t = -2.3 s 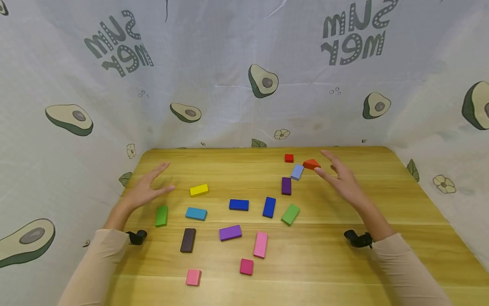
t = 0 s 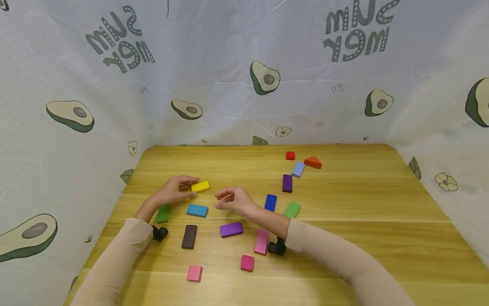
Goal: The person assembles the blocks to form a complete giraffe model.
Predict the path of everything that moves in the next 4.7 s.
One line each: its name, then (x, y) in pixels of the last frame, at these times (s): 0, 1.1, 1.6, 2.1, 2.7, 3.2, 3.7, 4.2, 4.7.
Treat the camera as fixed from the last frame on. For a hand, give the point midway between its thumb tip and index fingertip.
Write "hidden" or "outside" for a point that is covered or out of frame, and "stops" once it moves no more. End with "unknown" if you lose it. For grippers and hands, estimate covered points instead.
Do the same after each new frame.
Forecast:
yellow rectangular block: (200, 186) (200, 186) (199, 189) (198, 194) (200, 200) stops
left hand: (205, 187) (204, 188) (203, 191) (202, 196) (203, 200) stops
right hand: (224, 203) (213, 212) (212, 214) (213, 215) (214, 214) (214, 214) (215, 213) (218, 206) (239, 194)

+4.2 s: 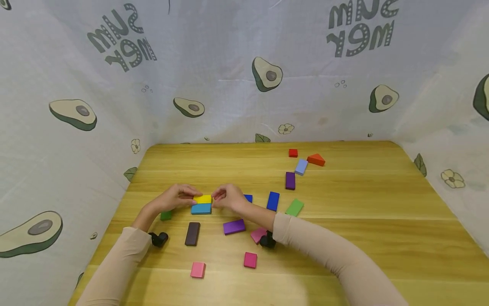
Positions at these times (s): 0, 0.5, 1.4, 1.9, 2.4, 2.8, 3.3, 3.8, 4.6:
dark blue rectangular block: (248, 198) (248, 198) (243, 199) (241, 198) (232, 198) (225, 199) (222, 199) stops
right hand: (221, 204) (241, 192) (255, 202) (254, 201) (245, 202) (238, 202) (235, 202) (233, 201) (239, 202)

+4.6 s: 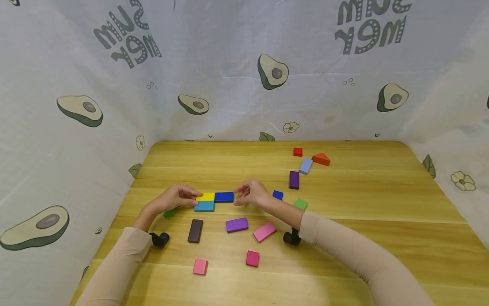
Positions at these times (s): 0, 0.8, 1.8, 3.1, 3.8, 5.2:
violet rectangular block: (237, 224) (237, 225) (232, 216) (224, 206) stops
left hand: (207, 201) (207, 200) (207, 201) (207, 201) (207, 201) (197, 208)
right hand: (243, 201) (252, 226) (246, 220) (238, 210) (237, 210) (237, 203)

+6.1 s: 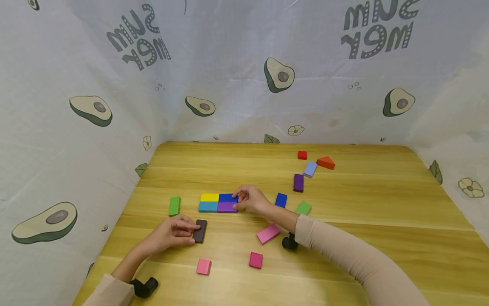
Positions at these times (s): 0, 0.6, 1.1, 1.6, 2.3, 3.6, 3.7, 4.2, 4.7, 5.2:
dark brown rectangular block: (199, 231) (199, 229) (199, 226) (199, 223) stops
left hand: (204, 237) (204, 236) (204, 232) (204, 229) (204, 227) (205, 212) (206, 209) (210, 205) stops
right hand: (241, 204) (241, 204) (241, 204) (241, 204) (241, 204) (242, 204) (241, 204) (242, 204) (243, 206) (258, 211)

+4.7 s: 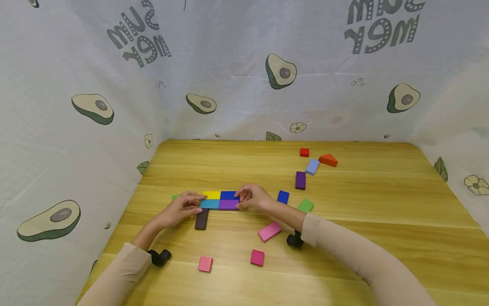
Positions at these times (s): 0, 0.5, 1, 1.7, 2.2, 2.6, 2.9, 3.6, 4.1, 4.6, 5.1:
long pink rectangular block: (270, 231) (270, 231) (270, 231) (266, 229) (259, 223) (255, 221) (252, 223) (247, 224) (241, 224) (239, 223) (237, 222)
right hand: (245, 204) (259, 209) (278, 225) (277, 230) (270, 226) (266, 224) (264, 227) (261, 227) (254, 228) (250, 224) (248, 223)

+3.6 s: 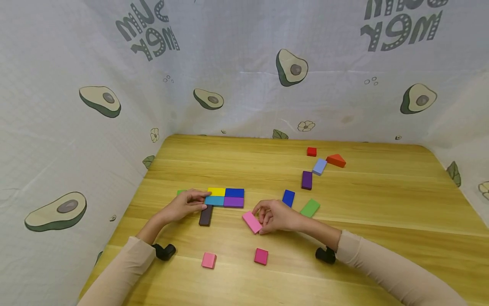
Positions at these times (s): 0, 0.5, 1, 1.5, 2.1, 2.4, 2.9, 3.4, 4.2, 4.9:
long pink rectangular block: (252, 223) (246, 222) (243, 221) (242, 220) (239, 218) stops
right hand: (266, 227) (259, 228) (255, 223) (253, 222) (251, 222) (249, 222) (248, 221) (244, 223) stops

